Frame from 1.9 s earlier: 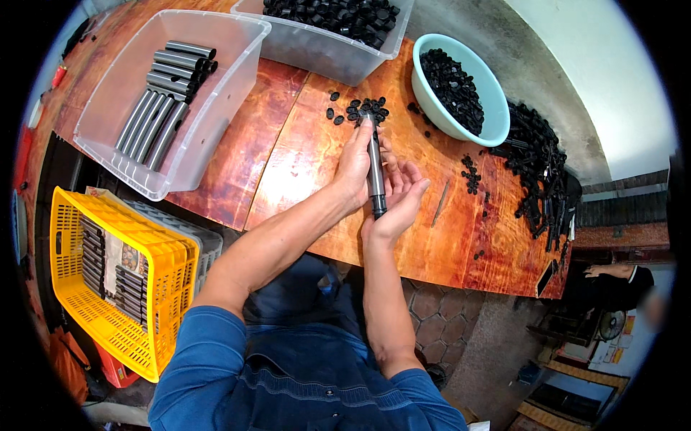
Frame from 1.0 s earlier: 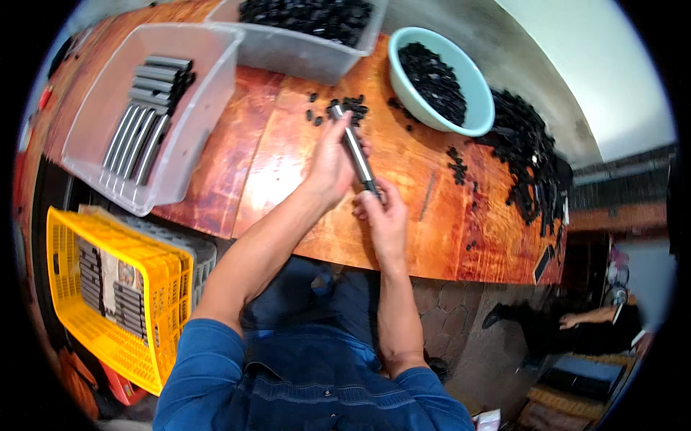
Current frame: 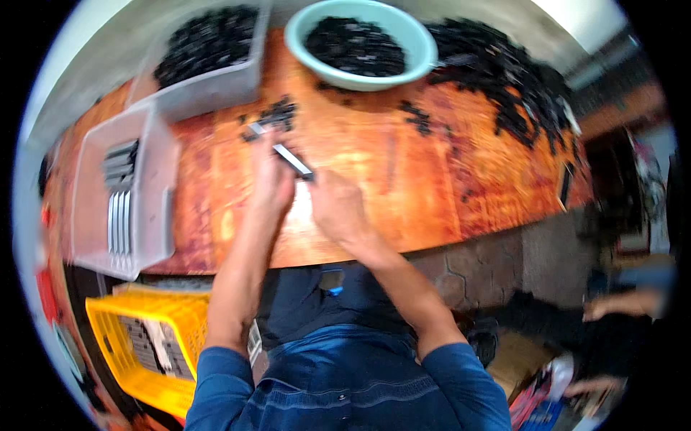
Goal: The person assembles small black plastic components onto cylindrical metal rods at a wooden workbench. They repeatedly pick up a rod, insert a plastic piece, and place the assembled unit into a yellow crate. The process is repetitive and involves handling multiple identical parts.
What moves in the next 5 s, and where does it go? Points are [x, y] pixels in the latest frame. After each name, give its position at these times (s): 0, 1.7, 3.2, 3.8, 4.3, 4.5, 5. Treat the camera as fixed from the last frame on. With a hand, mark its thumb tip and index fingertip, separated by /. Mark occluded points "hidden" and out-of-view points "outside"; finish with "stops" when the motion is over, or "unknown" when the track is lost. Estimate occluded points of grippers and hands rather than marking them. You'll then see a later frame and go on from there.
gray metal tube with black tip: [284, 154] [271, 181] [259, 214] [295, 224] [302, 229] [299, 234] [292, 229]
left hand: [270, 128]/[277, 132] [201, 196]/[224, 169] [206, 184]/[236, 180] [244, 195]/[282, 187] [253, 206]/[293, 192] [258, 203]/[291, 191] [257, 196]/[289, 192]
right hand: [310, 186]/[320, 185] [309, 211]/[310, 205] [290, 243]/[301, 235] [363, 198]/[322, 194] [383, 206]/[343, 197] [349, 225]/[325, 204] outside/[577, 415]

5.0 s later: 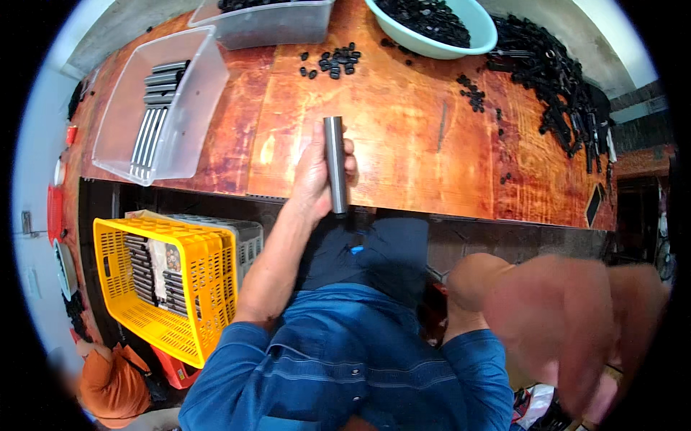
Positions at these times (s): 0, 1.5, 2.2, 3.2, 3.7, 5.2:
gray metal tube with black tip: [336, 167] [338, 160] [357, 91] [369, 79] [343, 94] [349, 100]
round black plastic end cap: hidden hidden hidden outside [310, 74] hidden
left hand: [310, 125]/[342, 130] [316, 133]/[344, 118] [272, 27]/[277, 14] outside [299, 67]/[316, 64] [324, 78]/[335, 72]
right hand: [564, 420]/[606, 389] [566, 210]/[527, 179] [354, 110]/[362, 97] [362, 92]/[373, 88] [352, 113]/[360, 100] [360, 123]/[356, 106]

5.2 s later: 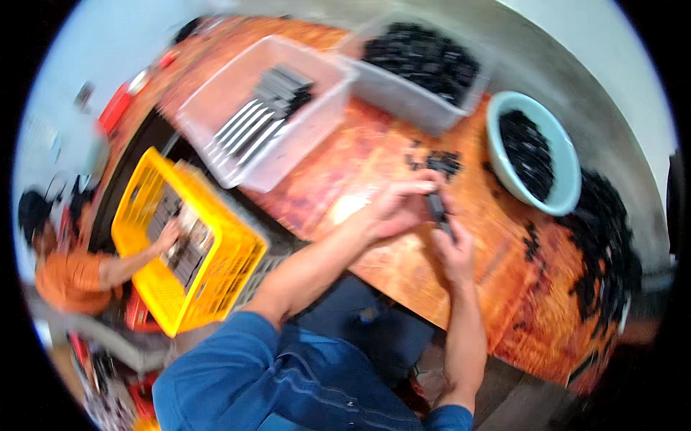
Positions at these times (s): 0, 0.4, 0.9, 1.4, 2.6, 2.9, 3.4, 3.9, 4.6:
gray metal tube with black tip: [437, 209] [455, 210] [441, 212] [434, 222] [440, 200] [445, 197] [441, 199] [416, 173] [407, 168]
round black plastic end cap: hidden [447, 185] [434, 184] [425, 194] [435, 169] hidden hidden hidden hidden
left hand: [429, 183]/[440, 182] [444, 172]/[452, 176] [435, 173]/[453, 178] [427, 183]/[447, 187] [431, 160]/[454, 181] [434, 169]/[455, 178] [436, 169]/[454, 167] [392, 135]/[413, 134] [396, 142]/[404, 125]
right hand: [434, 231]/[438, 212] [449, 220]/[450, 224] [433, 223]/[440, 222] [432, 234]/[428, 242] [434, 213]/[437, 213] [438, 215]/[436, 213] [434, 247]/[450, 232] [324, 402]/[314, 391] [435, 184]/[439, 178]

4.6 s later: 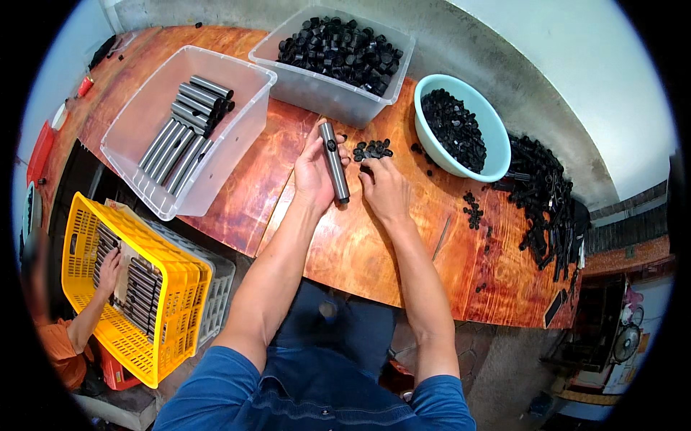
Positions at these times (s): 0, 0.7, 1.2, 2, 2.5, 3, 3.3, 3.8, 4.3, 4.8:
gray metal tube with black tip: [335, 163] [345, 169] [354, 178] [357, 183] [355, 187] [352, 185] [355, 187] [362, 192] [363, 192] [368, 194]
small black oval button: [364, 168] [394, 192] [387, 190] [382, 195] [378, 192] [379, 183] [379, 185] [383, 178] [395, 189] [395, 190]
left hand: [320, 139]/[326, 120] [334, 143]/[340, 124] [348, 149]/[357, 133] [356, 154]/[364, 141] [355, 156]/[365, 145] [352, 155]/[361, 143] [354, 156]/[365, 145] [361, 162]/[373, 155] [363, 163]/[374, 153] [367, 164]/[378, 151]
right hand: [366, 173]/[368, 166] [404, 183]/[402, 179] [388, 195]/[390, 186] [390, 199]/[395, 192] [385, 200]/[390, 199] [387, 189]/[390, 181] [381, 190]/[384, 180] [383, 187]/[390, 175] [398, 192]/[404, 184] [457, 240]/[454, 234]

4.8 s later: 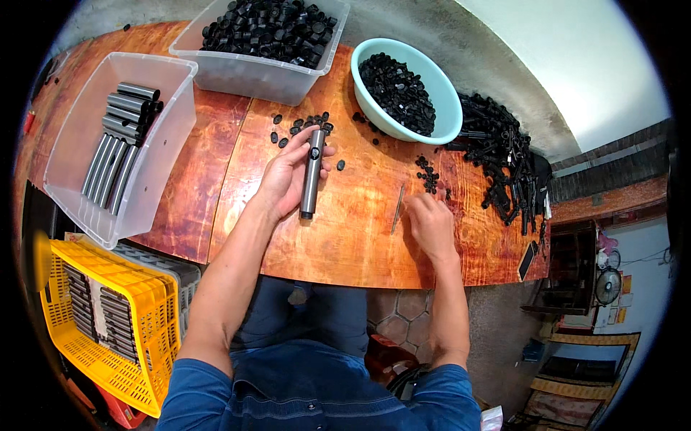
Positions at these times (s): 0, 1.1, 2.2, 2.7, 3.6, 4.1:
thin metal pick tool: [397, 208] [365, 173] [356, 174] [360, 172] [384, 187] [395, 195]
left hand: [306, 142]/[317, 127] [319, 146]/[329, 132] [320, 145]/[327, 132] [321, 147]/[327, 134] [301, 137]/[309, 123] [312, 141]/[320, 126]
right hand: [414, 208]/[411, 202] [368, 168]/[362, 163] [354, 170]/[347, 164] [358, 168]/[350, 163] [396, 187]/[394, 174] [347, 168]/[349, 158]

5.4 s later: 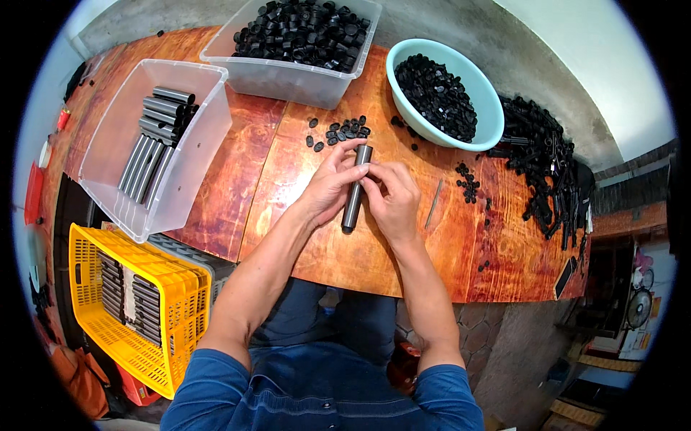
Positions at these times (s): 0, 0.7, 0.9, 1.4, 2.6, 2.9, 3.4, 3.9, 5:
gray metal tube with black tip: [356, 189] [353, 181] [353, 177] [357, 172] [349, 180] [351, 175] [240, 293] [134, 281] [158, 274]
left hand: [365, 163]/[366, 142] [354, 155]/[354, 137] [356, 150]/[353, 128] [349, 148]/[364, 150] [352, 154]/[361, 158] [351, 154]/[362, 153] [243, 291]/[215, 242] [122, 270]/[117, 269] [143, 266]/[137, 270]
right hand: [365, 178]/[370, 167] [362, 181]/[364, 164] [356, 189]/[348, 183] [355, 191]/[353, 186] [343, 197]/[339, 195] [346, 193]/[342, 184] [377, 174]/[363, 180] [381, 175]/[375, 179] [381, 185]/[379, 188]

